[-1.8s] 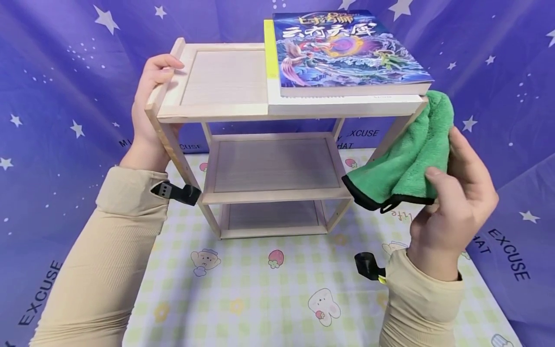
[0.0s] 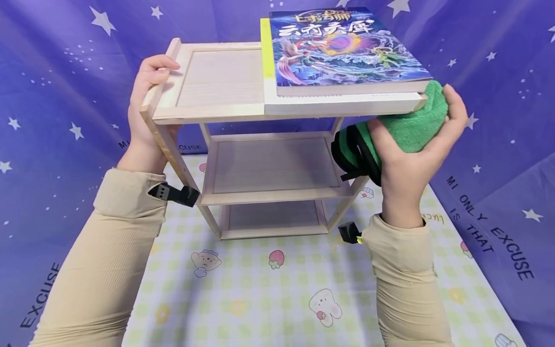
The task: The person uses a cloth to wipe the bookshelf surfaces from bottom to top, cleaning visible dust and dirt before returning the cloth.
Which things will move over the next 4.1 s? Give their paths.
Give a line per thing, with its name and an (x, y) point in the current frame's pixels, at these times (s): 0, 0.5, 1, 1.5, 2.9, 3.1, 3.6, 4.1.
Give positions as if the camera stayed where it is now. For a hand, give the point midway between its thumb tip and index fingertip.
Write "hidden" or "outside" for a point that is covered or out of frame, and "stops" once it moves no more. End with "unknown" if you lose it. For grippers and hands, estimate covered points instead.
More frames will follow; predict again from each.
green cloth with black trim: (395, 133) (395, 131) (377, 153) (367, 166) (357, 181) stops
left hand: (178, 66) (179, 65) (178, 64) (179, 67) (190, 58) (190, 58) (192, 60) (193, 64)
right hand: (418, 101) (415, 106) (399, 130) (388, 144) (374, 160) (373, 163) (371, 169) (372, 164)

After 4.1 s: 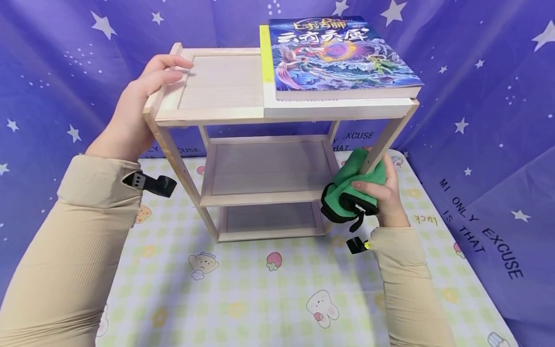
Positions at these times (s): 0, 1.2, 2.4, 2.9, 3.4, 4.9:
green cloth with black trim: (354, 187) (377, 164) (360, 171) (350, 184) (348, 191) (350, 206)
right hand: (368, 166) (391, 125) (382, 144) (373, 164) (371, 174) (374, 198)

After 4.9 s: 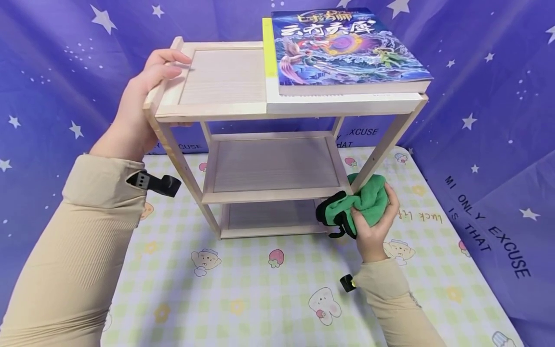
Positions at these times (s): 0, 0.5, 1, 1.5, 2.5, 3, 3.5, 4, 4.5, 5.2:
green cloth with black trim: (354, 204) (350, 202) (352, 201) (350, 203) (334, 217) (333, 221) (331, 224) stops
right hand: (379, 196) (367, 189) (364, 186) (362, 188) (349, 200) (344, 203) (342, 208) (340, 212) (342, 211) (346, 212)

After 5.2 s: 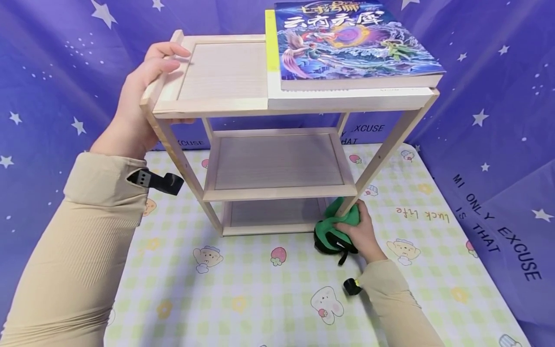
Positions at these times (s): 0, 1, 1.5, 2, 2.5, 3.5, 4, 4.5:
green cloth with black trim: (335, 227) (343, 217) (352, 204) (359, 199) (375, 182) (393, 163) (405, 150) (397, 154)
right hand: (350, 210) (360, 196) (369, 186) (377, 180) (392, 161) (411, 136) (427, 115) (408, 115)

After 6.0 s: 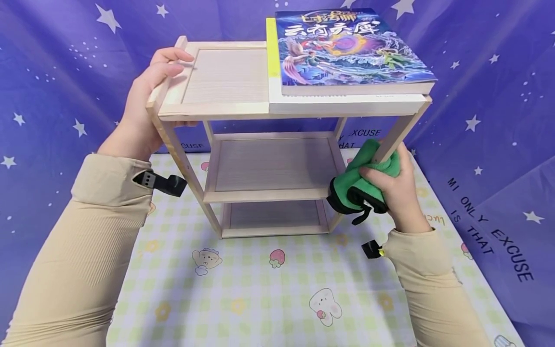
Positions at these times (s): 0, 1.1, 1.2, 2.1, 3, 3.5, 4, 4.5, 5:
green cloth with black trim: (362, 180) (354, 192) (354, 192) (353, 201) (344, 213) (340, 216) (336, 222) (333, 227) (335, 230)
right hand: (375, 159) (374, 172) (374, 173) (381, 187) (366, 198) (361, 201) (356, 206) (354, 210) (354, 212)

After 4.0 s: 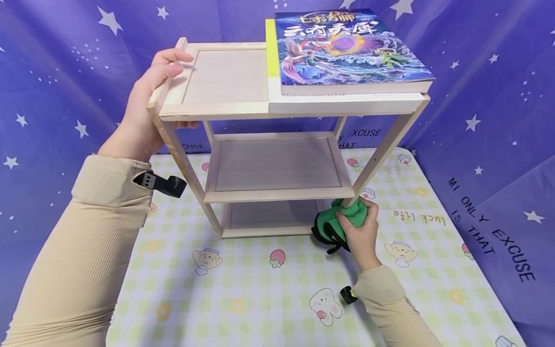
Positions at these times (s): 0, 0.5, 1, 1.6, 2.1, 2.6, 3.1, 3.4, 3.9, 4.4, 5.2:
green cloth with black trim: (336, 222) (334, 227) (335, 230) (342, 234) (346, 237) (343, 240) (325, 240) (319, 237) (316, 226) (311, 208) (276, 174)
right hand: (357, 205) (354, 209) (354, 212) (360, 216) (364, 222) (357, 226) (336, 225) (330, 224) (328, 213) (319, 192) (282, 151)

